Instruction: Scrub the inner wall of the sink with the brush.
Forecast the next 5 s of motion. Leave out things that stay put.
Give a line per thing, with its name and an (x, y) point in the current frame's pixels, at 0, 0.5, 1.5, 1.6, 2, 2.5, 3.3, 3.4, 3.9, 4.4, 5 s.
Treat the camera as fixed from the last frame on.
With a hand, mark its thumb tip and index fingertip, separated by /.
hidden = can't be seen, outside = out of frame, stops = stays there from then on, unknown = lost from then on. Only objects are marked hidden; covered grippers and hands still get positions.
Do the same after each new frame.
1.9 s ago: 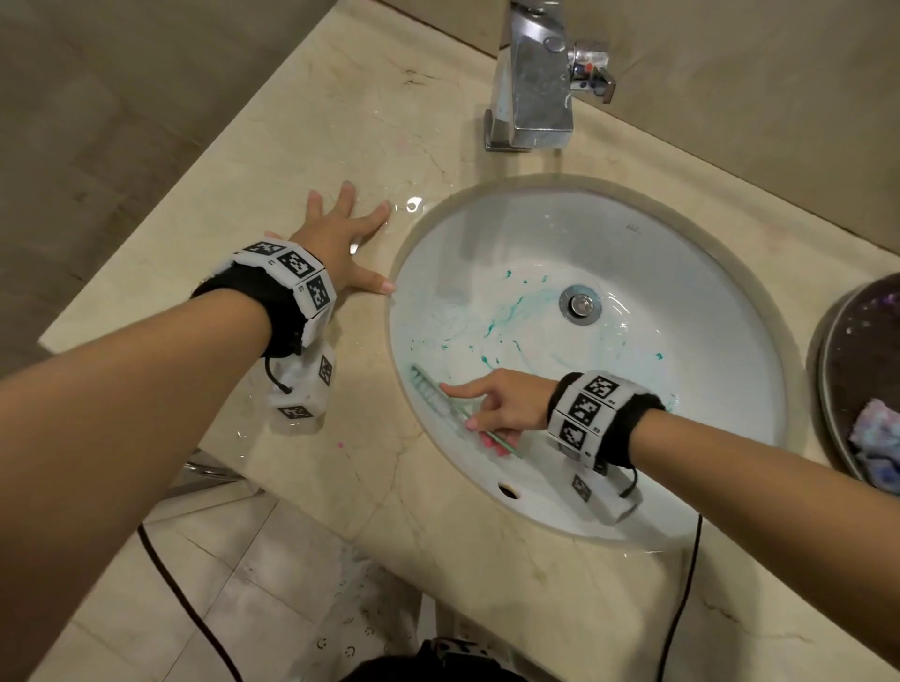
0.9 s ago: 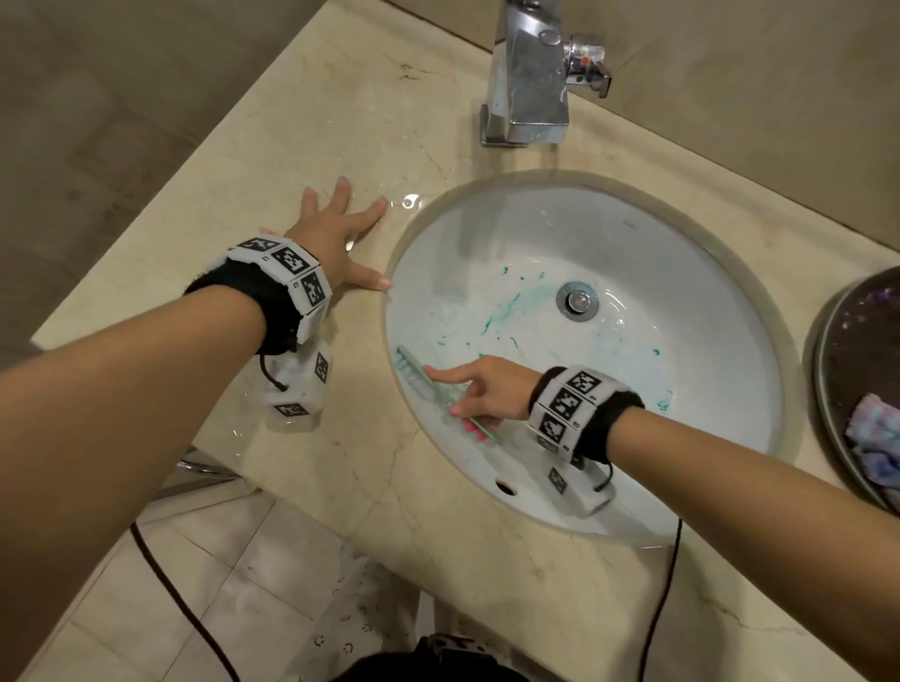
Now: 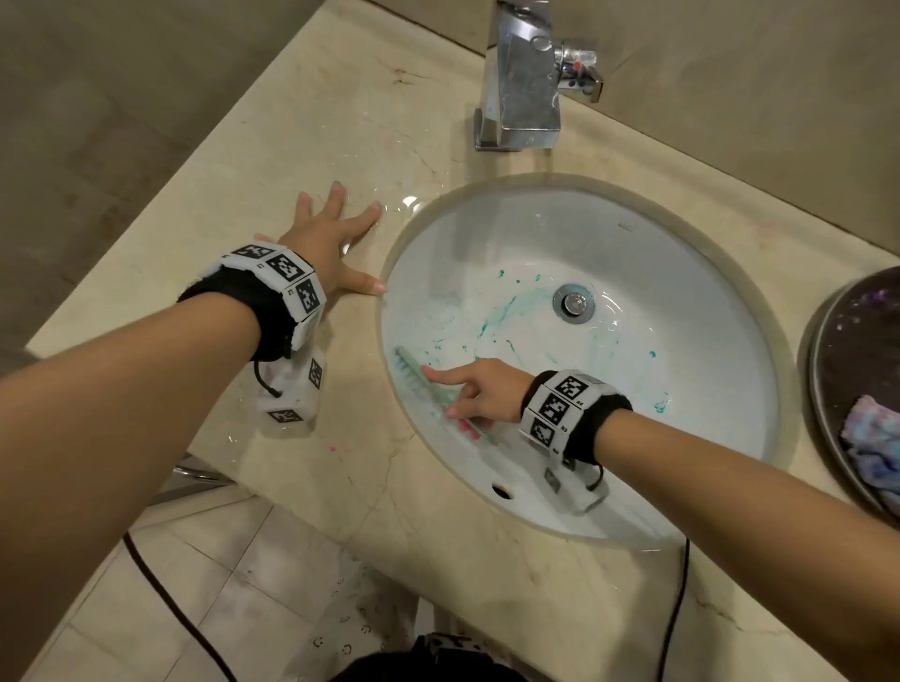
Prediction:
green scrub brush: (437, 389) (452, 375) (433, 370) (437, 388) (442, 384) (459, 412) (515, 441) (506, 416) (522, 423) (595, 292) (662, 278)
left hand: (385, 292)/(381, 205) (385, 291)/(381, 205) (385, 291)/(381, 204) (385, 291)/(381, 204) (382, 287)/(377, 200) (385, 291)/(381, 205) (385, 291)/(381, 203) (385, 291)/(381, 203) (386, 291)/(381, 203) (572, 274)/(540, 298) (669, 263)/(690, 262)
right hand: (444, 413)/(421, 370) (450, 395)/(441, 352) (431, 387)/(425, 345) (436, 405)/(420, 361) (445, 402)/(430, 360) (464, 432)/(436, 393) (519, 459)/(487, 424) (505, 431)/(482, 392) (518, 437)/(500, 395) (602, 313)/(631, 290) (674, 396)/(731, 335)

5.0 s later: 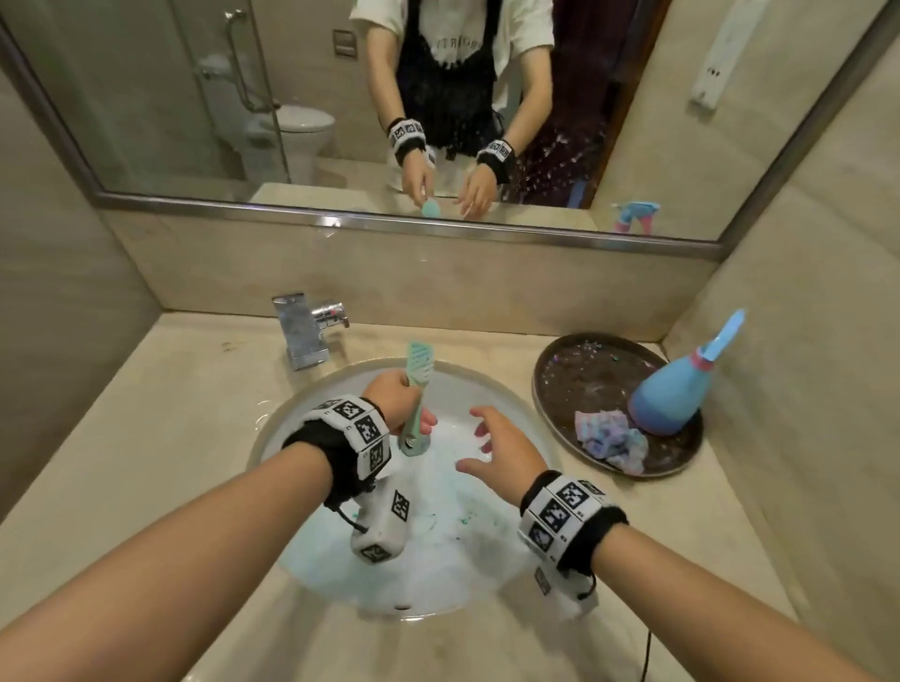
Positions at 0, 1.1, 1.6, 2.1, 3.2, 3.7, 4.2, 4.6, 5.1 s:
green scrub brush: (416, 398) (474, 517) (466, 518) (473, 518) (495, 506) (496, 511) (503, 505) (494, 490) (482, 481)
left hand: (415, 389)/(426, 384) (476, 522)/(483, 510) (466, 527)/(477, 512) (472, 525)/(480, 514) (494, 513)/(496, 504) (491, 522)/(498, 509) (502, 508)/(501, 495) (494, 496)/(492, 483) (486, 487)/(487, 483)
right hand: (455, 458)/(469, 411) (565, 514)/(588, 510) (560, 518)/(584, 512) (553, 515)/(585, 508) (545, 510)/(588, 494) stops

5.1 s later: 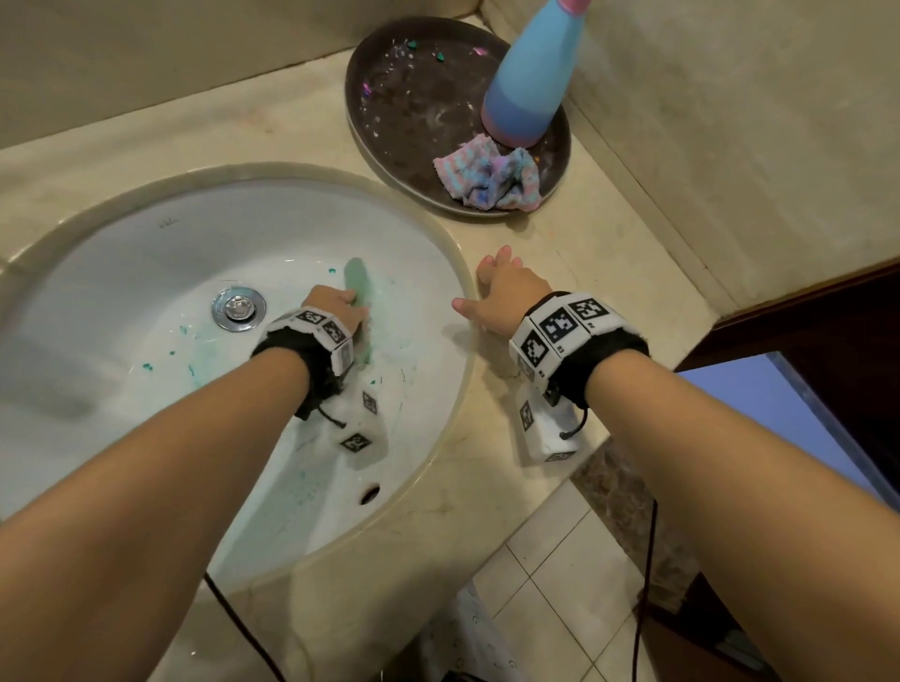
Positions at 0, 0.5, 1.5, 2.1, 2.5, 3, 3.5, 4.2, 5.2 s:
green scrub brush: (360, 307) (382, 312) (386, 291) (382, 288) (354, 283) (346, 287) (337, 292) (399, 313) (379, 345)
left hand: (370, 312)/(365, 305) (392, 316)/(381, 301) (387, 299)/(406, 303) (393, 292)/(388, 288) (368, 291)/(359, 282) (351, 281)/(351, 287) (348, 293)/(349, 299) (402, 313)/(396, 306) (388, 349)/(391, 331)

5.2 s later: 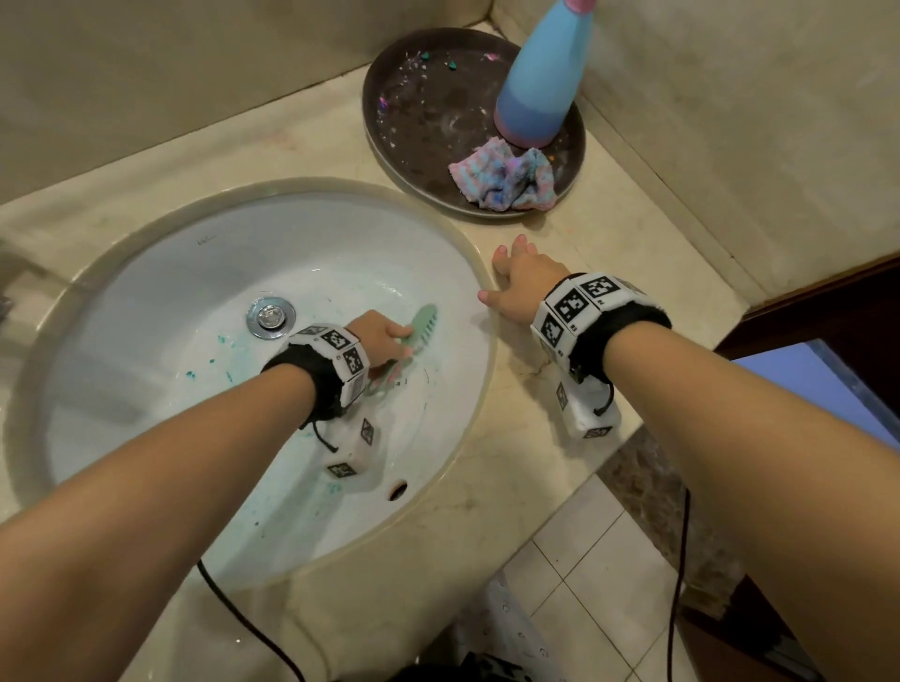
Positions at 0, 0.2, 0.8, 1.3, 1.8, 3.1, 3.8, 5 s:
green scrub brush: (402, 347) (391, 363) (381, 383) (384, 396) (378, 416) (400, 416) (355, 463) (281, 355)
left hand: (411, 351)/(414, 334) (398, 365)/(398, 346) (396, 382)/(390, 371) (393, 396)/(394, 377) (378, 418)/(387, 397) (405, 419)/(418, 397) (345, 465)/(371, 452) (287, 365)/(232, 280)
right hand: (482, 291)/(504, 245) (486, 292)/(502, 246) (484, 331)/(507, 273) (485, 323)/(512, 277) (486, 325)/(511, 269) (483, 331)/(507, 269) (482, 334)/(506, 268) (296, 343)/(304, 381)

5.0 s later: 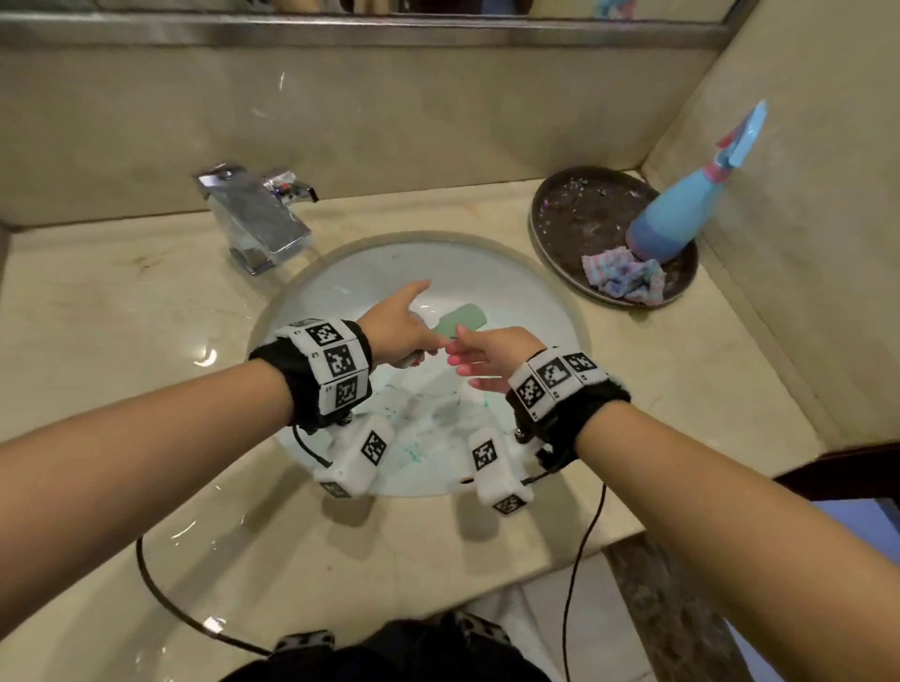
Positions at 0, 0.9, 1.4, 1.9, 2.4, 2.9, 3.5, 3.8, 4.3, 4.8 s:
green scrub brush: (439, 333) (469, 369) (448, 422) (498, 395) (519, 351) (528, 362) (524, 391) (480, 426) (450, 414) (443, 403)
left hand: (442, 340)/(424, 279) (381, 369)/(358, 324) (344, 409)/(316, 387) (376, 412)/(332, 402) (372, 403)/(330, 406) (371, 400)/(334, 405) (357, 407)/(312, 401) (317, 431)/(251, 408) (299, 452)/(223, 409) (294, 454)/(222, 410)
right hand: (452, 328)/(451, 353) (471, 364)/(485, 382) (442, 425)/(471, 412) (496, 392)/(514, 367) (523, 343)/(528, 324) (514, 348)/(516, 333) (519, 385)/(530, 350) (480, 430)/(497, 402) (451, 413)/(450, 397) (439, 410)/(457, 389)

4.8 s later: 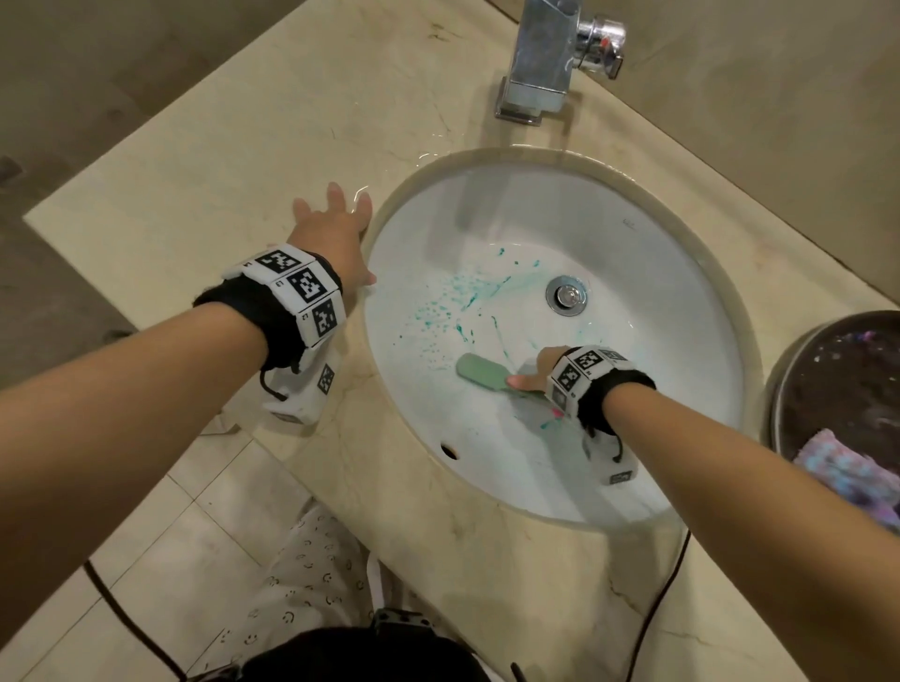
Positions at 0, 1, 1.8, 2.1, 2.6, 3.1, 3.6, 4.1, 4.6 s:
green scrub brush: (513, 382) (504, 367) (526, 362) (483, 359) (475, 350) (469, 339) (474, 341) (504, 339) (526, 337)
left hand: (367, 277)/(363, 193) (364, 276)/(368, 197) (356, 273)/(369, 196) stops
right hand: (502, 383)/(538, 388) (499, 365)/(536, 383) (519, 357)/(554, 367) (472, 357)/(504, 383) (466, 345)/(496, 372) (462, 337)/(483, 362) (464, 338)/(494, 365) (498, 336)/(521, 358) (522, 334)/(548, 358)

